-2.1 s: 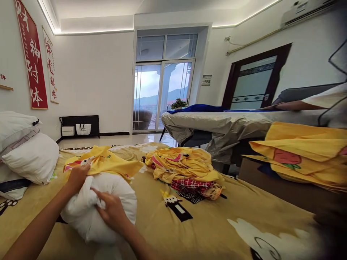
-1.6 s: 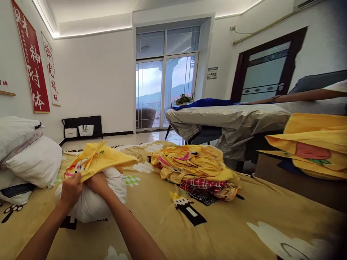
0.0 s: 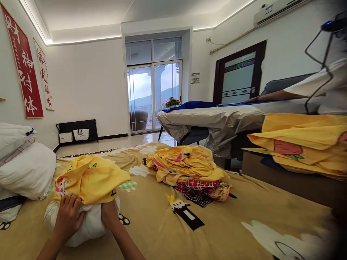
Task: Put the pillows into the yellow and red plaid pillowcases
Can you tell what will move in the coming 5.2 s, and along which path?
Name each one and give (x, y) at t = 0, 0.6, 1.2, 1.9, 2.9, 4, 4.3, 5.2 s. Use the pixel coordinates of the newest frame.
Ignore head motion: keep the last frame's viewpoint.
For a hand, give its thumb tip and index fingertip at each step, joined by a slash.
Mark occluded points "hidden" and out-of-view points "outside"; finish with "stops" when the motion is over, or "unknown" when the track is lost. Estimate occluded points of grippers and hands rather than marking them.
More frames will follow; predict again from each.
white pillow: (88, 218) (84, 198) (94, 210) (91, 206) (80, 173) (72, 197) (68, 194) (81, 176)
yellow rabbit-print pillowcase: (92, 178) (84, 157) (104, 169) (104, 170) (90, 193) (85, 215) (79, 212) (99, 209)
left hand: (82, 208)/(83, 203) (72, 173)/(72, 185) (63, 223)/(63, 235) (62, 186)/(64, 186) (59, 153)/(57, 159) (44, 183)/(39, 191) unknown
right hand: (101, 197)/(97, 189) (90, 198)/(93, 175) (72, 231)/(65, 214) (71, 217)/(66, 202) (84, 171)/(79, 169) (104, 179)/(102, 167) (102, 167)/(102, 166) (126, 161)/(126, 160)

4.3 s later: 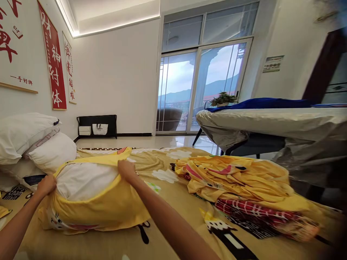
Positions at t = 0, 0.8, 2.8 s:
white pillow: (88, 183) (102, 169) (111, 192)
yellow rabbit-print pillowcase: (98, 202) (119, 204) (122, 225)
right hand: (123, 163)/(123, 163) (154, 162)/(154, 161) (182, 209)/(181, 211)

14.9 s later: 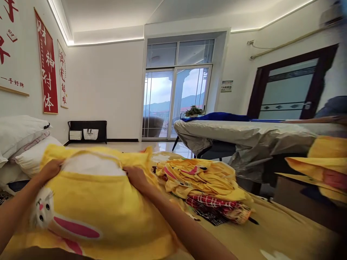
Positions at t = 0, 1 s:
white pillow: (92, 167) (95, 187)
yellow rabbit-print pillowcase: (95, 204) (98, 210)
left hand: (58, 160)/(65, 153) (60, 179)/(69, 170)
right hand: (136, 163)/(128, 156) (142, 185)/(131, 176)

